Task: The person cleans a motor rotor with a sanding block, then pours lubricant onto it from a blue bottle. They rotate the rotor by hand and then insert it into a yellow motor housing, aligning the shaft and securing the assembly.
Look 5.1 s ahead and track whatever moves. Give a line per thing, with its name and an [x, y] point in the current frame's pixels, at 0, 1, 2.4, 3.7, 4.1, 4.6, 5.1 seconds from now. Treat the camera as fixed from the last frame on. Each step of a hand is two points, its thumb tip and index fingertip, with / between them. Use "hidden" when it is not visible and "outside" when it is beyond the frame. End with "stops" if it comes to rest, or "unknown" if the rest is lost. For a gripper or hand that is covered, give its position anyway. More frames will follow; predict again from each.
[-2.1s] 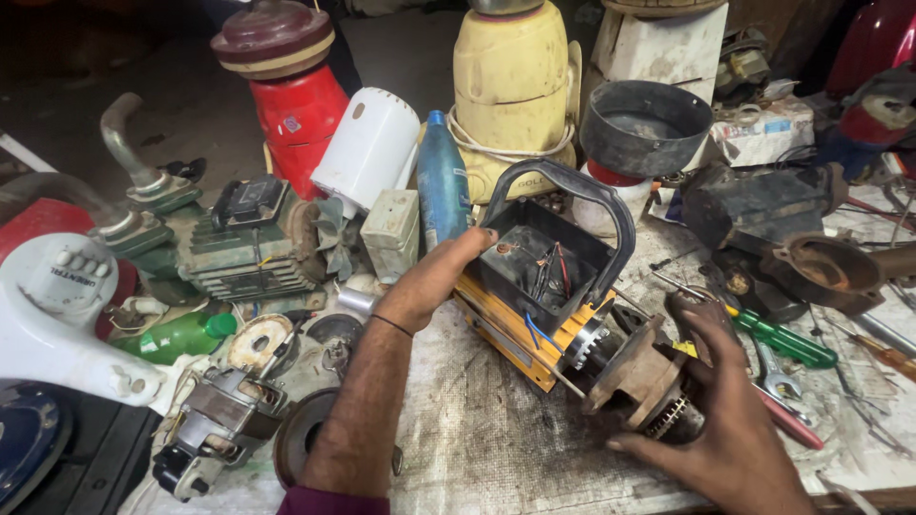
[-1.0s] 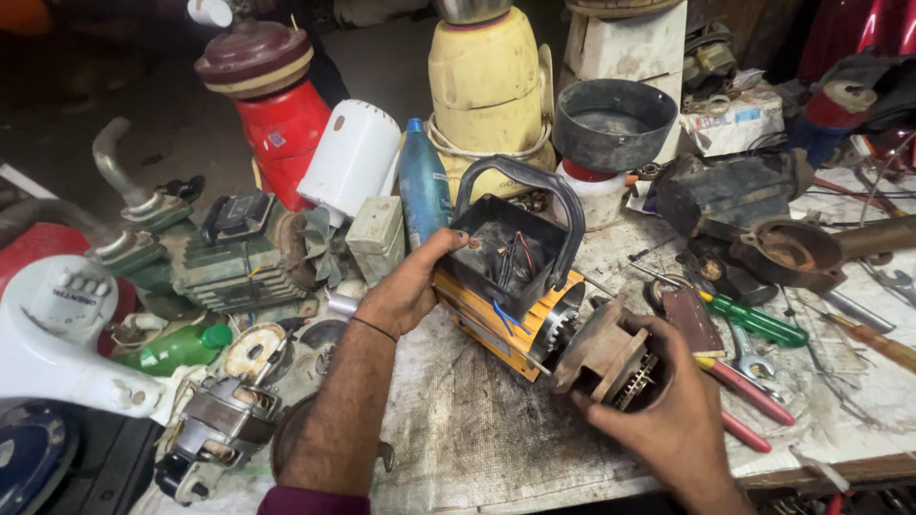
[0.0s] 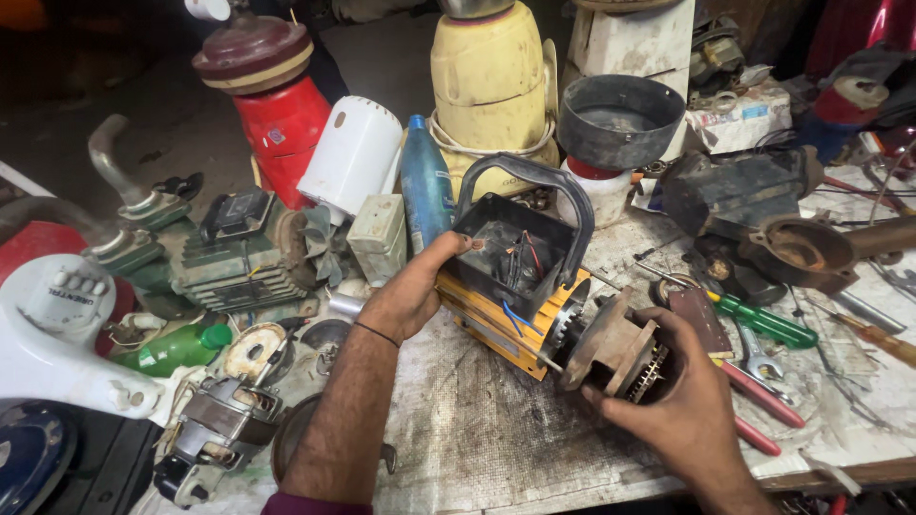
right hand: [592, 396]/[640, 313] [590, 391]/[641, 307] [597, 394]/[646, 314] [606, 402]/[655, 328] [600, 392]/[643, 319] [610, 398]/[659, 321] [599, 387]/[647, 314]

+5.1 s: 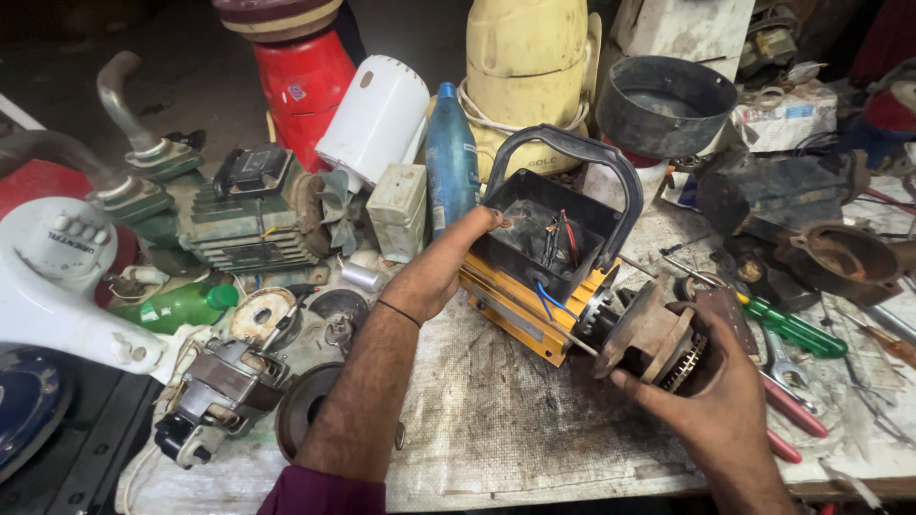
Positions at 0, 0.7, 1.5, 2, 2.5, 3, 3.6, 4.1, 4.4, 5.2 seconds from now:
yellow motor housing with black box and handle: [540, 265] [539, 268] [544, 269] [545, 265] [537, 264] [541, 266] [550, 259] [561, 258] [549, 282] [537, 288]
motor rotor with rusty flange and impeller: [644, 333] [641, 329] [656, 332] [642, 323] [629, 319] [623, 315] [621, 318] [622, 323] [571, 384] [559, 384]
left hand: [492, 215]/[513, 223] [492, 215]/[515, 222] [493, 214]/[516, 225] [491, 215]/[515, 224] [496, 209]/[520, 218] [494, 210]/[497, 231] [592, 348]/[499, 204] [593, 347]/[512, 219] [527, 384]/[505, 224] [518, 400]/[472, 246]
right hand: [622, 381]/[677, 310] [606, 385]/[673, 306] [625, 389]/[682, 304] [613, 379]/[663, 297] [598, 372]/[656, 292] [587, 366]/[642, 282] [599, 380]/[655, 272] [616, 381]/[655, 302] [557, 443]/[625, 379] [614, 393]/[602, 377]

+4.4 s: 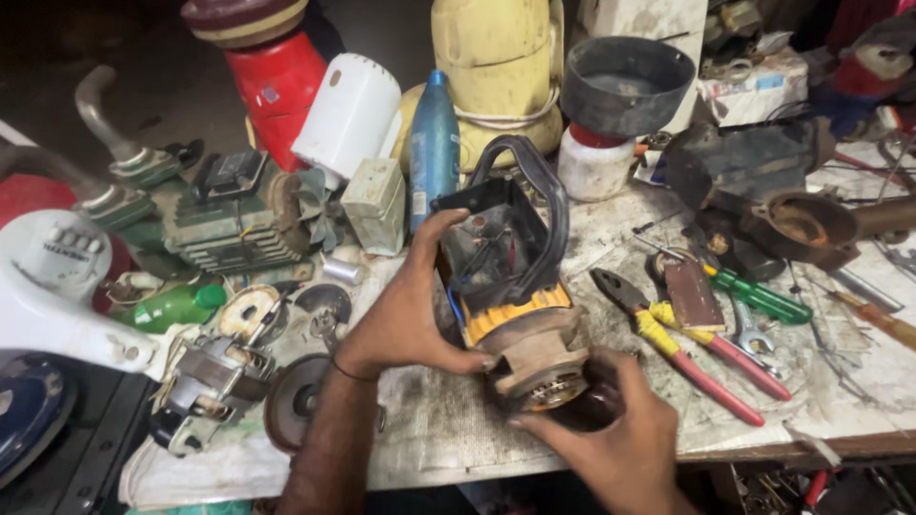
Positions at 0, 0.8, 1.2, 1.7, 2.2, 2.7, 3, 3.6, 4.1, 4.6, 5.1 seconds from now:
motor rotor with rusty flange and impeller: [535, 360] [530, 363] [532, 364] [531, 370] [529, 369] [530, 368] [530, 368] [533, 370] [531, 365] [523, 352] [504, 351]
hammer with brown handle: [876, 219] [876, 219] [876, 219] [876, 219] [876, 219] [876, 219] [869, 214] [802, 281] [728, 388] [659, 412] [624, 381]
left hand: [486, 361]/[460, 209] [478, 376]/[437, 234] stops
right hand: [522, 417]/[586, 353] [581, 368]/[571, 353] [580, 371]/[571, 351] [717, 306]/[726, 284] [812, 299]/[828, 281] [802, 251]/[829, 215] [767, 268]/[769, 201] [789, 304]/[816, 278] [735, 412]/[753, 349] [665, 430]/[681, 353] [641, 401]/[664, 346]

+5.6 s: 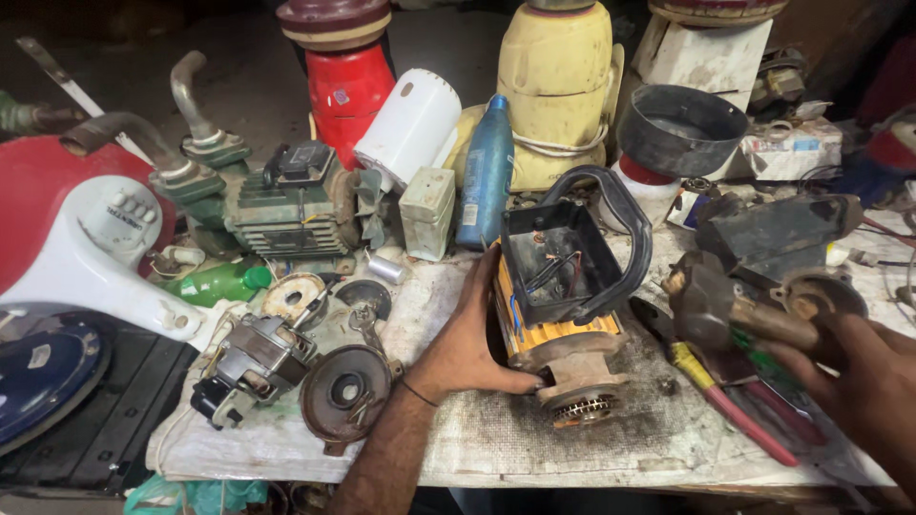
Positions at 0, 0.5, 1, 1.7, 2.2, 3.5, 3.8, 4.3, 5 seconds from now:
yellow motor housing with black box and handle: [558, 278] [559, 275] [569, 281] [565, 280] [563, 279] [542, 304] [536, 300] [559, 318] [558, 316]
motor rotor with rusty flange and impeller: [578, 375] [583, 376] [596, 384] [600, 382] [607, 380] [641, 359] [636, 312] [658, 313] [657, 317]
hammer with brown handle: [773, 323] [678, 261] stops
left hand: [537, 381]/[489, 244] [546, 382]/[492, 246] [557, 392]/[487, 254] [557, 393]/[484, 258] [567, 397]/[486, 254] [450, 286]/[462, 280] [430, 312]/[443, 305] [457, 364]/[455, 354] [448, 348]/[448, 375]
right hand: [771, 346]/[812, 323] [639, 420]/[684, 342] [581, 430]/[644, 403] [589, 432]/[651, 415] [594, 430]/[662, 395] [648, 405]/[672, 330] [656, 354]/[656, 284] [678, 323]/[653, 287] [663, 292]/[654, 297]

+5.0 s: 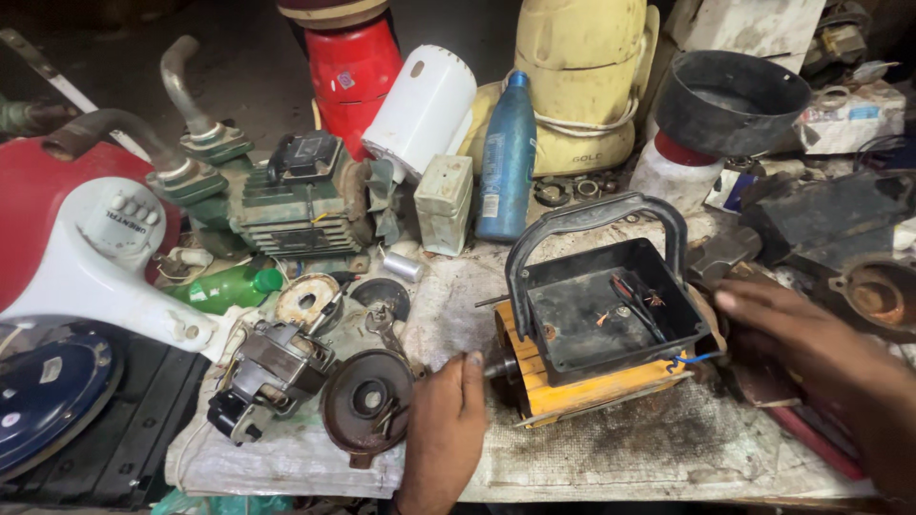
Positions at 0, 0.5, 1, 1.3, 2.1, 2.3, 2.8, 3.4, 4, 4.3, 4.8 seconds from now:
motor rotor with rusty flange and impeller: [708, 318] [705, 319] [704, 318] [707, 316] [521, 363] [526, 363] [525, 365] [516, 366] [506, 368] [706, 302] [709, 315]
left hand: [476, 355]/[476, 383] [480, 374]/[479, 373] [476, 355]/[476, 389] [479, 359]/[479, 391] [544, 440]/[532, 412] [545, 433]/[531, 414] [538, 440]/[524, 415] [476, 383]/[474, 363] [478, 369]/[474, 375] stops
right hand: [714, 288]/[698, 291] [724, 305]/[713, 296] [712, 294]/[705, 285] [722, 291]/[700, 291] [745, 294]/[717, 305] [748, 292]/[717, 300] [746, 290]/[715, 298] [736, 325]/[717, 283] [733, 285]/[716, 313] [729, 307]/[707, 285] [716, 286]/[706, 278]

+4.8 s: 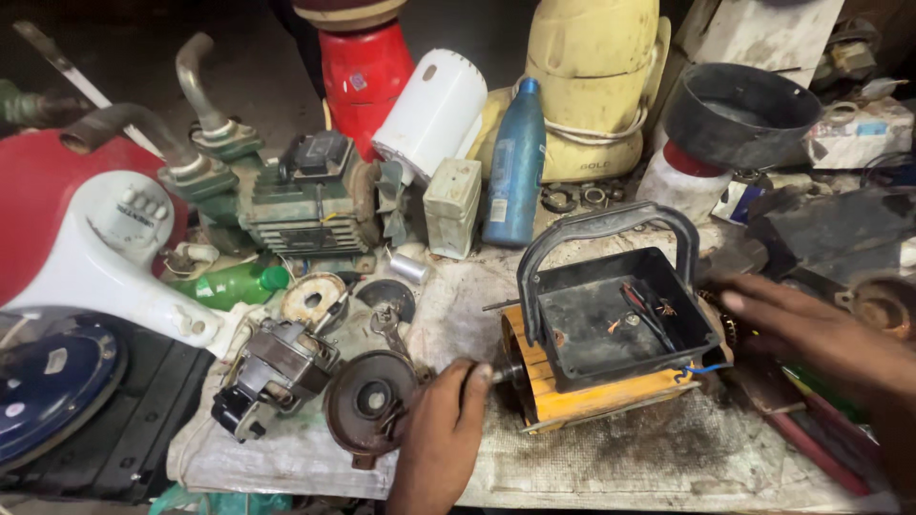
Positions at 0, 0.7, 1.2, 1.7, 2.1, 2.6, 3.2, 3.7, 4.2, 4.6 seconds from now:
yellow motor housing with black box and handle: [613, 335] [613, 335] [613, 335] [597, 338] [585, 348] [600, 343] [596, 331] [593, 331] [595, 337] [617, 343]
motor rotor with rusty flange and impeller: [716, 326] [704, 324] [695, 326] [691, 325] [544, 436] [667, 413] [673, 415] [668, 413] [485, 312] [496, 352]
left hand: [483, 370]/[481, 375] [472, 354]/[465, 399] [512, 268]/[499, 217] [585, 237]/[614, 259] [581, 266]/[591, 270] [537, 296]/[546, 272] [555, 332]/[501, 290] [453, 261]/[487, 256] [466, 285]/[494, 274] [477, 350]/[470, 305]
right hand: [723, 297]/[711, 289] [717, 311]/[702, 299] [735, 395]/[752, 359] [599, 463]/[677, 390] [666, 356]/[644, 317] [636, 223]/[582, 262] [736, 419]/[743, 387] [683, 439]/[704, 434] [704, 405]/[708, 392] [716, 368]/[715, 351]

